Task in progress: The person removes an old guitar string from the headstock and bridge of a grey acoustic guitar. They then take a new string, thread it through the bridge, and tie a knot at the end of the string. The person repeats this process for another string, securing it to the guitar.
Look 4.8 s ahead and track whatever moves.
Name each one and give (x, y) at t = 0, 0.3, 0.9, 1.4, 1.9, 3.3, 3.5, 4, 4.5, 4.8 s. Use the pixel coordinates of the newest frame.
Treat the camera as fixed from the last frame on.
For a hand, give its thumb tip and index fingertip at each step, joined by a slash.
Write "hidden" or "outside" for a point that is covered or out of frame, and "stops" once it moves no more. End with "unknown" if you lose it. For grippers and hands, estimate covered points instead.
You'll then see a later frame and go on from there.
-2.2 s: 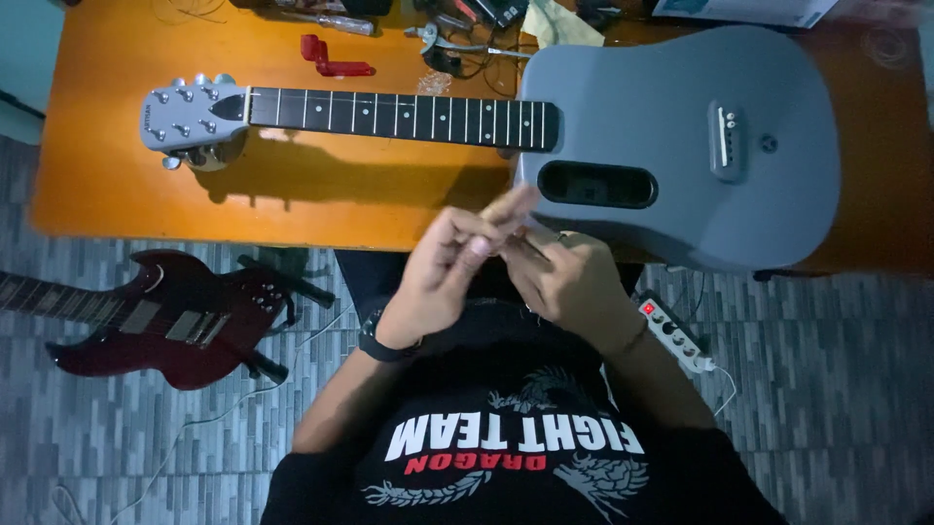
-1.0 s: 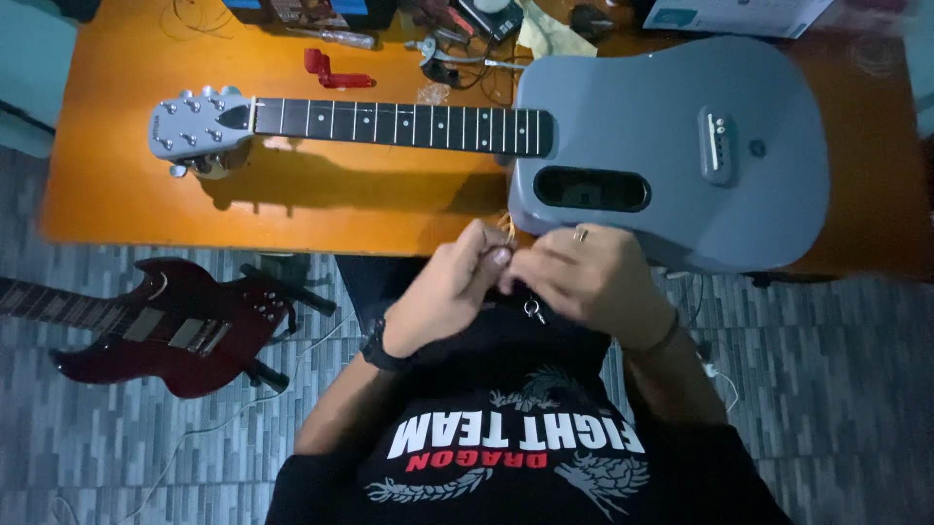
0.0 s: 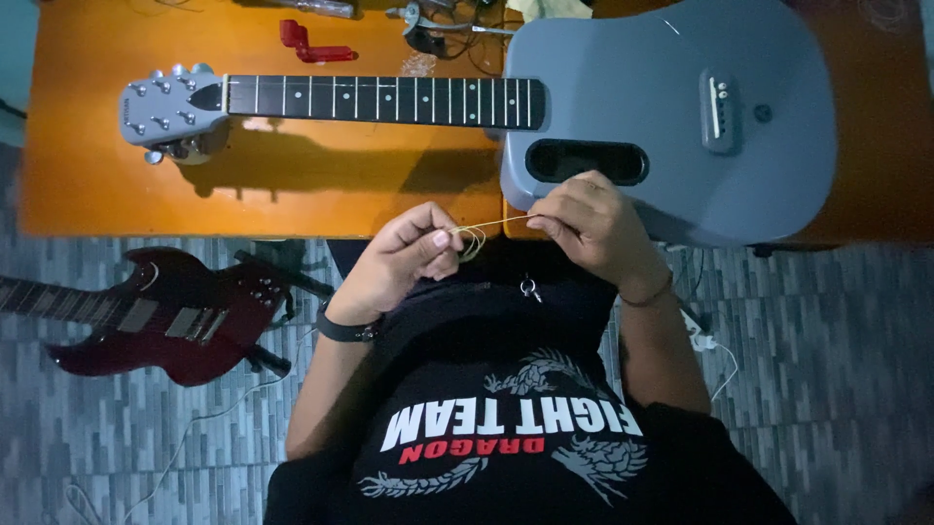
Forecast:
bronze guitar string: (471, 239) (488, 238) (475, 215) (483, 234) (485, 249) (481, 246) (473, 229) (473, 222) (466, 211) (463, 210)
left hand: (450, 239)/(462, 249) (459, 245)/(468, 258) (438, 214)/(444, 224) (482, 216)/(480, 222) (491, 225)/(491, 237) (451, 238)/(466, 253) (441, 229)/(463, 237) (443, 209)/(462, 212) (442, 194)/(453, 196) (427, 194)/(443, 198)
right hand: (529, 220)/(527, 219) (551, 222)/(554, 201) (543, 222)/(544, 218) (509, 235)/(507, 230) (499, 242)/(501, 231) (526, 218)/(513, 206) (502, 210)/(490, 201) (494, 211)/(490, 208) (483, 210)/(473, 208) (481, 225)/(462, 206)

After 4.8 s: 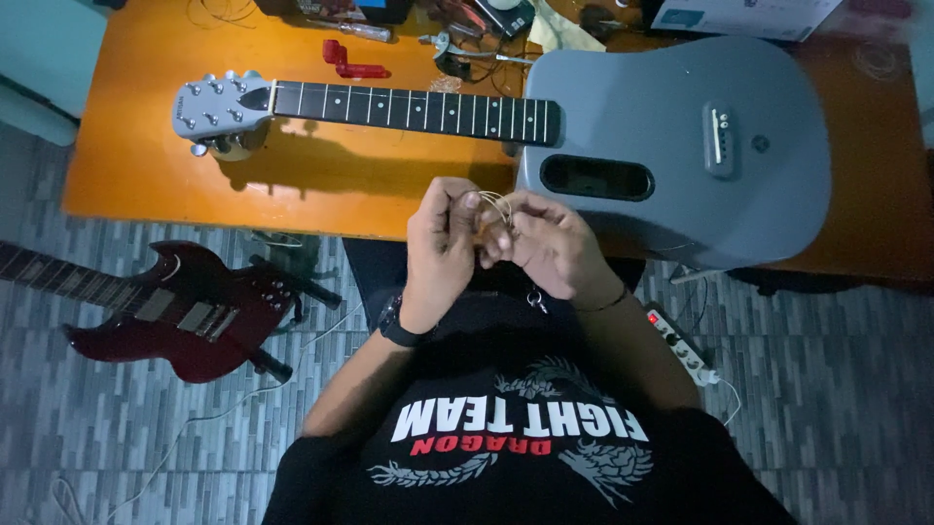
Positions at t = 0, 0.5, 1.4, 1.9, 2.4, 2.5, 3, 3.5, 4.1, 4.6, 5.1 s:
bronze guitar string: (493, 211) (492, 203) (499, 213) (488, 219) (490, 212) (495, 212) (474, 204) (500, 207) (497, 215) (479, 228) (485, 220)
left hand: (461, 194)/(475, 199) (462, 188)/(476, 195) (468, 194)/(484, 200) (457, 190)/(472, 191) (460, 194)/(475, 197) (465, 194)/(481, 197) (444, 189)/(457, 193) (469, 195)/(478, 197) (478, 229)/(479, 223) (470, 213)/(454, 222) (479, 243)/(478, 237)
right hand: (509, 227)/(492, 209) (505, 221)/(499, 204) (517, 209)/(516, 195) (491, 242)/(484, 227) (519, 226)/(514, 216) (524, 220)/(516, 213) (518, 248)/(514, 214) (522, 224)/(526, 223) (523, 204)/(514, 201) (506, 232)/(494, 232) (517, 218)/(506, 217)

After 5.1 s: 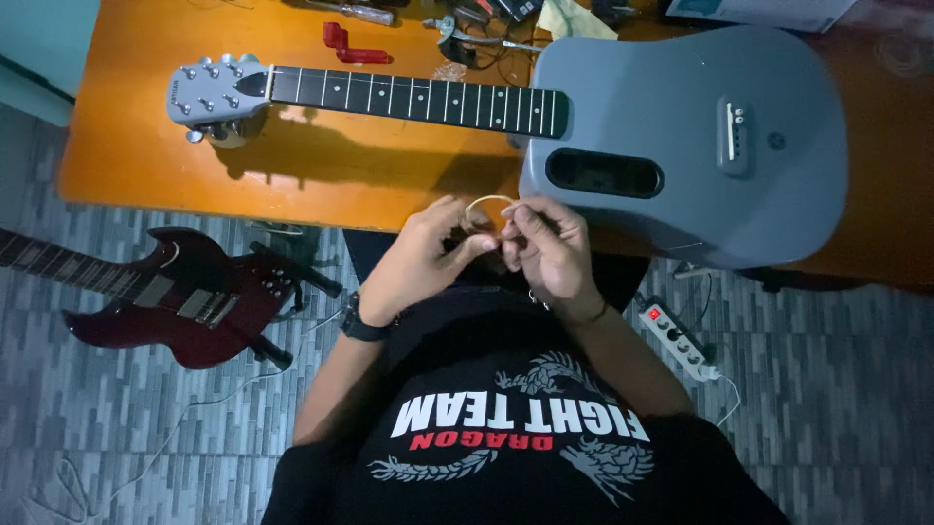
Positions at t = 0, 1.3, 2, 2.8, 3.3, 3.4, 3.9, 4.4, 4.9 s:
bronze guitar string: (492, 213) (501, 207) (483, 211) (480, 215) (478, 230) (466, 238) (474, 225) (476, 239) (467, 201)
left hand: (485, 237)/(485, 230) (472, 212)/(478, 202) (483, 214)/(465, 223) (475, 214)/(474, 198) (474, 231)/(469, 217) (474, 232)/(468, 222) (486, 231)/(475, 223) (492, 234)/(481, 230) (470, 215)/(459, 218)
right hand: (524, 211)/(513, 210) (536, 211)/(525, 207) (513, 224)/(502, 220) (502, 231)/(498, 220) (492, 231)/(490, 225) (492, 236)/(488, 231) (499, 226)/(497, 225) (498, 232)/(499, 230) (491, 211)/(489, 205)

